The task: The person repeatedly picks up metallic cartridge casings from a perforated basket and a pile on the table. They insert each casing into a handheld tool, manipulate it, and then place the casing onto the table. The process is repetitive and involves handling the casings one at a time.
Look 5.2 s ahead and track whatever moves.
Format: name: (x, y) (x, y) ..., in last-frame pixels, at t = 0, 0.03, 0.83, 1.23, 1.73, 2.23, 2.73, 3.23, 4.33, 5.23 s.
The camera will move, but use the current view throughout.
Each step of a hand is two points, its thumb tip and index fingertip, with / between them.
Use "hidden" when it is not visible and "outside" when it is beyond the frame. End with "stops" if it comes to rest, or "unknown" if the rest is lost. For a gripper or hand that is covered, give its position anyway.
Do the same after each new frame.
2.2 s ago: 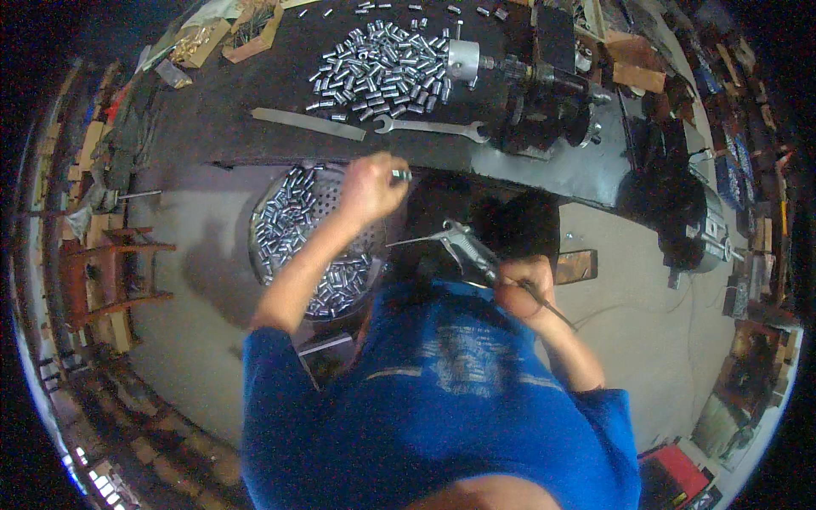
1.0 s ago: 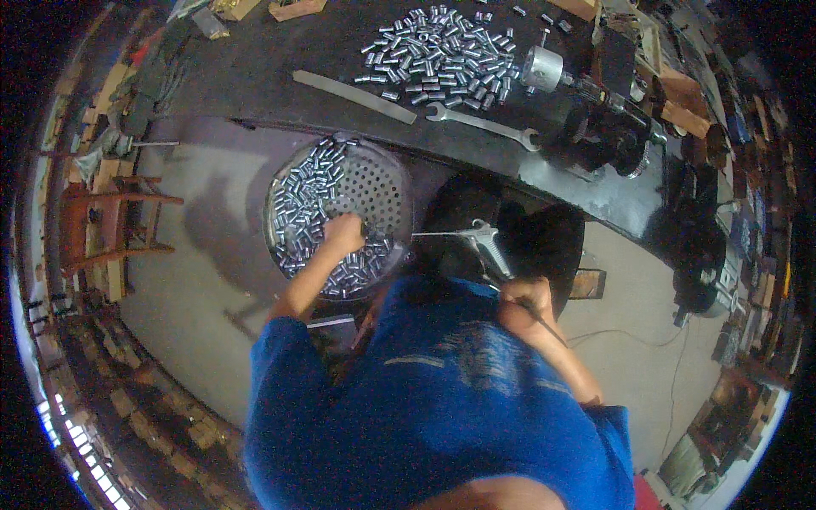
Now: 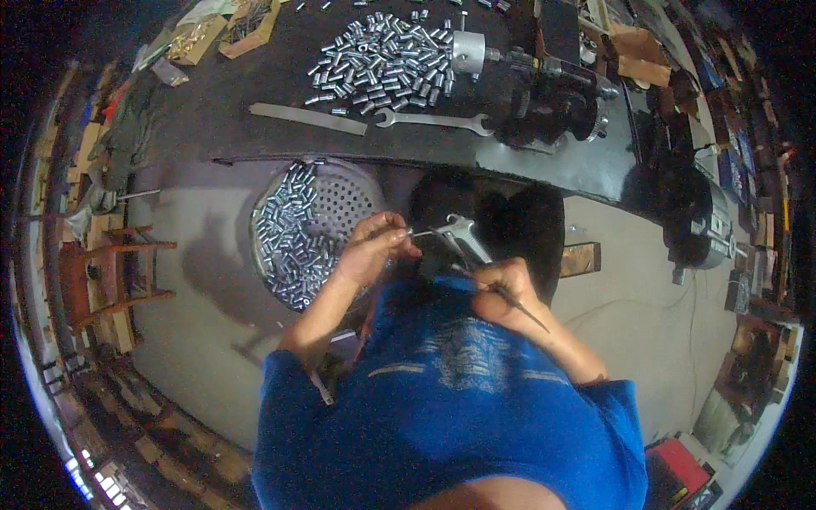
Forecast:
long thin metal file: (498, 289) (499, 290) (484, 280) (463, 268) (468, 262) (497, 298) (446, 260) (494, 282) (526, 281) (516, 279)
small silver metal casing: (403, 237) (404, 237) (409, 248) (429, 260) (437, 253) (404, 233) (402, 218) (400, 202) (361, 60) hidden
left hand: (397, 231)/(406, 223) (398, 231)/(405, 222) (403, 235)/(419, 242) (423, 247)/(430, 255) (442, 260)/(442, 245) (408, 234)/(410, 219) (424, 253)/(436, 232) (405, 204)/(402, 193) (375, 70)/(362, 55) (341, 246)/(337, 241)
right hand: (481, 294)/(498, 297) (481, 295)/(497, 297) (470, 291)/(489, 291) (460, 296)/(473, 291) (461, 290)/(476, 288) (486, 321)/(511, 317) (449, 278)/(467, 281) (484, 315)/(513, 300) (507, 276)/(523, 290) (506, 285)/(522, 291)

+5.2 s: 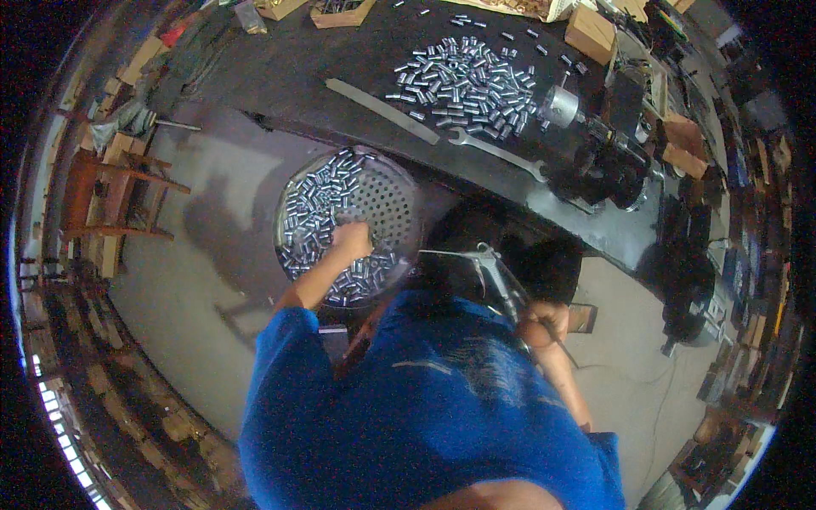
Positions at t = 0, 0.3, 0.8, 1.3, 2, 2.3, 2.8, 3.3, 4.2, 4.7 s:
long thin metal file: (533, 315) (527, 312) (503, 300) (492, 293) (523, 311) (515, 326) (511, 295) (531, 318) (518, 317) (504, 299)
small silver metal casing: hidden (382, 230) (452, 268) (466, 276) (456, 253) (448, 250) (457, 239) (452, 70) hidden hidden
small silver metal casing: hidden hidden hidden hidden hidden hidden hidden hidden (398, 254) (459, 275)
left hand: (365, 242)/(361, 236) (383, 227)/(384, 227) (445, 249)/(460, 267) (466, 276)/(467, 272) (462, 261)/(465, 249) (450, 254)/(455, 241) (460, 246)/(465, 232) (459, 84)/(453, 72) (402, 252)/(401, 250) (453, 254)/(464, 273)
right hand: (523, 318)/(536, 327) (516, 318)/(526, 325) (490, 313)/(503, 314) (481, 315)/(493, 313) (508, 320)/(525, 326) (504, 345)/(525, 347) (500, 307)/(517, 312) (513, 319)/(529, 328) (505, 323)/(518, 329) (492, 318)/(507, 319)

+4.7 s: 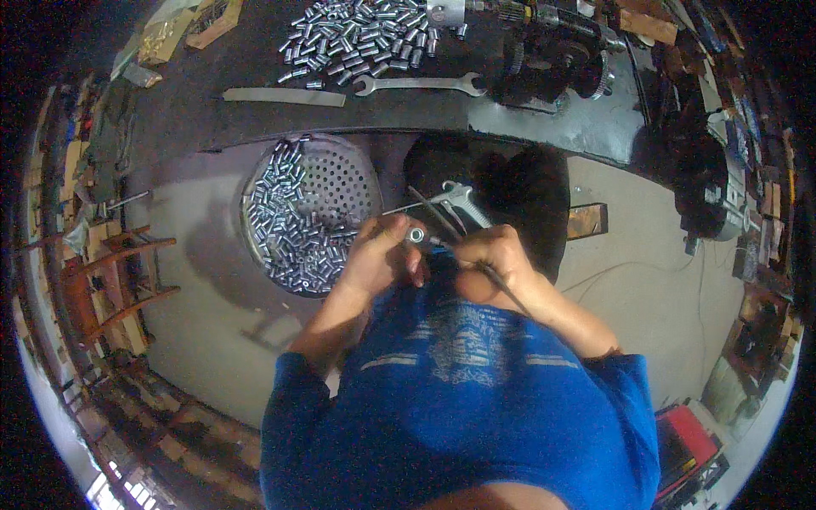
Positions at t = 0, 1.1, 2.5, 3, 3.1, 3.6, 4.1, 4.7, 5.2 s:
long thin metal file: (472, 250) (499, 250) (514, 263) (502, 265) (503, 266) (503, 267) (485, 262) (459, 261) (464, 247)
small silver metal casing: (416, 236) (413, 213) (316, 32) hidden hidden hidden hidden hidden hidden
small silver metal casing: hidden hidden hidden hidden hidden hidden (380, 231) (424, 252) (435, 238)
left hand: (399, 217)/(421, 231) (431, 221)/(431, 211) (330, 43)/(319, 31) (355, 244)/(356, 232) (359, 247)/(360, 235) (354, 249)/(355, 232) (384, 239)/(379, 224) (419, 262)/(426, 242) (433, 238)/(441, 237)
right hand: (464, 275)/(481, 271) (479, 263)/(506, 266) (491, 272)/(517, 275) (490, 278)/(509, 279) (490, 278)/(510, 278) (484, 279)/(509, 279) (474, 278)/(493, 280) (452, 284)/(466, 277) (458, 277)/(477, 273)

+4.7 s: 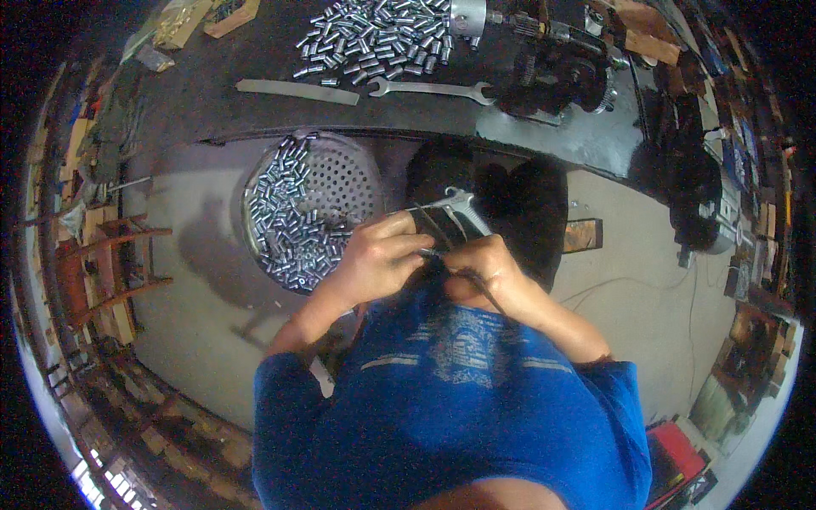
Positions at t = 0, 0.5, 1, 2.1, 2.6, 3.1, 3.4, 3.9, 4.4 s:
long thin metal file: (462, 261) (468, 247) (504, 233) (495, 226) (516, 261) (507, 260) (509, 262) (499, 264) (473, 256)
small silver metal casing: (427, 251) (440, 238) (434, 227) (405, 168) hidden hidden hidden hidden hidden
small silver metal casing: hidden hidden hidden hidden hidden hidden hidden (353, 221) (408, 241)
left hand: (421, 261)/(430, 241) (437, 237)/(445, 237) (438, 239)/(444, 223) (405, 170)/(405, 155) (321, 142)/(321, 133) (367, 233)/(357, 226) (355, 236)/(357, 223) (352, 223)/(350, 217) (393, 226)/(413, 229)
right hand: (453, 283)/(468, 277) (460, 276)/(478, 273) (478, 247)/(494, 265) (486, 248)/(507, 252) (497, 267)/(517, 271) (493, 266)/(509, 275) (494, 269)/(512, 276) (483, 274)/(503, 277) (464, 276)/(481, 274)

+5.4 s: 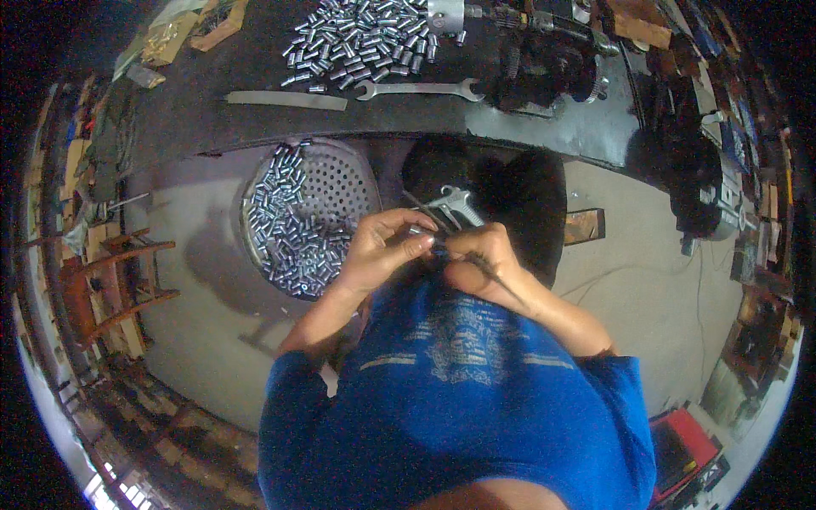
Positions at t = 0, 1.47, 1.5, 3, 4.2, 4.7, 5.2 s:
long thin metal file: (464, 250) (499, 262) (501, 262) (451, 254) (457, 257) (509, 262) (509, 267)
small silver metal casing: (422, 232) (319, 36) (319, 36) hidden hidden hidden hidden
small silver metal casing: hidden hidden hidden (414, 248) (390, 217) (362, 160) (308, 44)
left hand: (429, 243)/(431, 226) (329, 44)/(323, 30) (325, 64)/(319, 50) (412, 253)/(416, 243) (392, 225)/(397, 204) (367, 161)/(361, 149) (318, 50)/(310, 40)
right hand: (454, 267)/(473, 267) (477, 273)/(499, 275) (480, 272)/(502, 275) (450, 279)/(465, 276) (436, 271)/(458, 267) (486, 275)/(511, 273) (487, 276)/(507, 279)

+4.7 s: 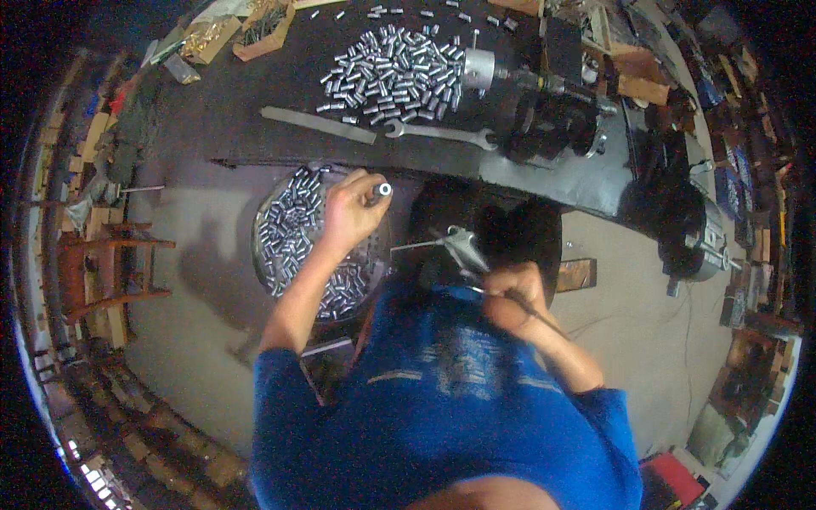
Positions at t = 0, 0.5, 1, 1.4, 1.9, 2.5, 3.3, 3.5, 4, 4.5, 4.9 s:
long thin metal file: (507, 292) (507, 298) (491, 298) (492, 300) (469, 286) (464, 278) (484, 300) (440, 266) (488, 284) (491, 283) (465, 253)
small silver metal casing: (383, 191) (350, 77) hidden hidden hidden hidden hidden hidden hidden hidden hidden
small silver metal casing: hidden hidden hidden (345, 243) (409, 261) (425, 263) (408, 249) (407, 238) (403, 213) (405, 214) (447, 234)
left hand: (386, 193)/(382, 182) (358, 84)/(351, 74) (342, 261)/(341, 254) (349, 249)/(341, 245) (398, 245)/(417, 258) (430, 271)/(431, 256) (404, 252)/(411, 237) (415, 261)/(426, 240) (397, 214)/(400, 201) (399, 219)/(407, 204) (432, 238)/(448, 221)
right hand: (486, 303)/(508, 303) (486, 305)/(505, 309) (480, 307)/(495, 308) (479, 307)/(494, 310) (459, 301)/(477, 299) (454, 292)/(465, 293) (467, 316)/(486, 312) (436, 285)/(447, 284) (475, 303)/(497, 301) (476, 304)/(497, 301) (458, 265)/(474, 267)

